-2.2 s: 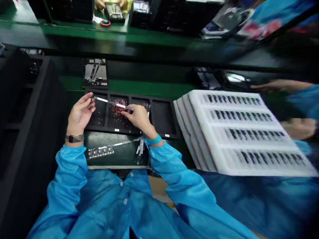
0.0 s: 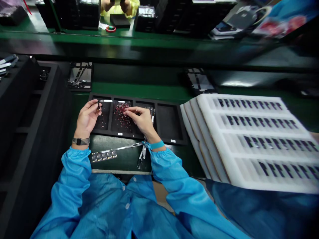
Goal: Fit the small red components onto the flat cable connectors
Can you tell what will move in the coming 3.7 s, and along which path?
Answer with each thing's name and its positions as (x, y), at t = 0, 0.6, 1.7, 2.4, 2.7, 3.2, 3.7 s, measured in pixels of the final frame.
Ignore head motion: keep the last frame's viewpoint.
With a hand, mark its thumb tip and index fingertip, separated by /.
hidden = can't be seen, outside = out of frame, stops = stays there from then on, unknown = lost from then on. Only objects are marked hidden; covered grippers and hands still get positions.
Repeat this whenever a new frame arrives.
black flat cable with white labels: (110, 101) (117, 107) (119, 111) (118, 87) (169, 37) (187, 77) (179, 79)
left hand: (99, 105)/(96, 102) (116, 112)/(112, 108) (121, 117)/(114, 115) (110, 93)/(104, 87) (161, 53)/(167, 45) (180, 81)/(178, 82) (103, 141)/(101, 136)
right hand: (125, 111)/(124, 111) (119, 117)/(118, 119) (120, 120)/(120, 121) (156, 111)/(152, 106) (172, 102)/(170, 103) (180, 99)/(175, 102) (163, 108)/(161, 109)

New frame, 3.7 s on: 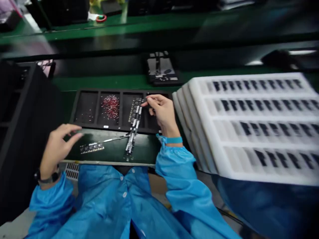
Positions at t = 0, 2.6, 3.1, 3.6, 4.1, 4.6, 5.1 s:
black flat cable with white labels: hidden hidden hidden (103, 136) (113, 128) (115, 131) (110, 133)
right hand: (145, 98)/(146, 99) (121, 104)/(125, 100) (125, 97)/(125, 100) (126, 102)/(125, 104) (119, 111)/(120, 113) (114, 116)/(116, 117) (113, 117)/(116, 120)

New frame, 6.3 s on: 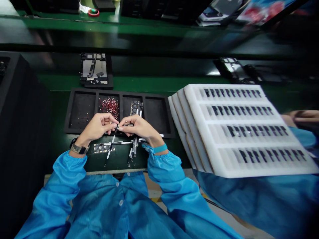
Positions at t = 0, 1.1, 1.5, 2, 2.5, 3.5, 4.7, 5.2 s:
black flat cable with white labels: (111, 146) (84, 83) (83, 97) (77, 93) (88, 98) (105, 105) (108, 107) (97, 101)
left hand: (120, 127)/(116, 126) (71, 99)/(66, 98) (74, 100)/(69, 100) (72, 101)/(68, 100) (85, 105)/(82, 100) (104, 113)/(101, 109) (108, 116)/(103, 113) (98, 109)/(93, 106)
right hand: (117, 129)/(119, 130) (112, 122)/(109, 119) (108, 120)/(106, 118) (103, 117)/(103, 118) (104, 110)/(106, 110) (106, 117)/(108, 119) (108, 120)/(110, 120) (121, 131)/(122, 132)

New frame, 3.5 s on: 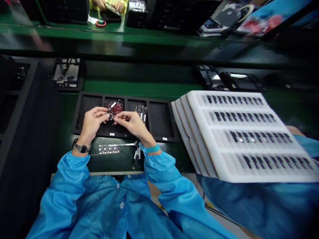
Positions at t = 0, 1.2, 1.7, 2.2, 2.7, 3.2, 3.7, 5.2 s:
black flat cable with white labels: (112, 108) (115, 110) (105, 105) (99, 104) (96, 95) (190, 33) (200, 78) (187, 79)
left hand: (111, 115)/(108, 111) (115, 118)/(110, 115) (105, 112)/(101, 109) (101, 110)/(97, 107) (90, 100)/(87, 93) (180, 47)/(187, 45) (193, 79)/(194, 81) (100, 153)/(101, 148)
right hand: (113, 119)/(114, 121) (114, 122)/(116, 122) (127, 133)/(128, 134) (117, 146)/(117, 148) (139, 131)/(139, 133) (170, 109)/(165, 109) (197, 108)/(191, 104) (143, 108)/(142, 110)

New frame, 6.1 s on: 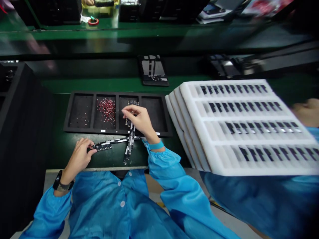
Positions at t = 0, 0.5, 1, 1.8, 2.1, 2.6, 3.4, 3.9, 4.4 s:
black flat cable with white labels: (111, 143) (104, 143) (113, 136) (103, 109) (104, 110) (105, 108) (108, 113) (93, 98) (86, 127)
left hand: (94, 149)/(93, 149) (86, 144)/(86, 144) (107, 121)/(108, 118) (106, 116)/(101, 114) (108, 117)/(102, 115) (109, 117)/(103, 116) (112, 123)/(106, 119) (91, 111)/(86, 106) (82, 118)/(82, 113)
right hand: (121, 110)/(122, 114) (120, 114)/(120, 115) (110, 121)/(111, 123) (110, 117)/(110, 120) (110, 118)/(111, 121) (112, 119)/(110, 122) (109, 124)/(112, 125) (116, 119)/(112, 117) (115, 117)/(115, 120)

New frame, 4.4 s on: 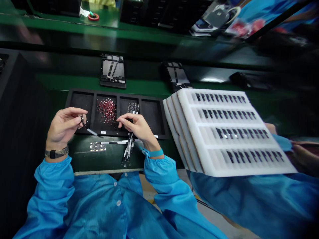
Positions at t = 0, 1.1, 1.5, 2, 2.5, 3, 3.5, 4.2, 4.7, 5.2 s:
black flat cable with white labels: (89, 129) (107, 149) (106, 151) (106, 151) (105, 151) (106, 153) (109, 150) (149, 35) (145, 73) (145, 72)
left hand: (85, 119)/(85, 113) (111, 129)/(112, 128) (111, 131)/(112, 129) (111, 131)/(112, 130) (111, 131)/(112, 132) (111, 132)/(113, 132) (111, 129)/(110, 127) (150, 14)/(149, 13) (139, 82)/(140, 82) (96, 145)/(95, 142)
right hand: (118, 119)/(117, 122) (112, 132)/(113, 135) (112, 133)/(113, 135) (112, 133)/(114, 135) (112, 134)/(113, 136) (112, 135)/(114, 135) (109, 129)/(113, 131) (175, 95)/(162, 103) (157, 98)/(153, 100) (148, 100)/(142, 105)

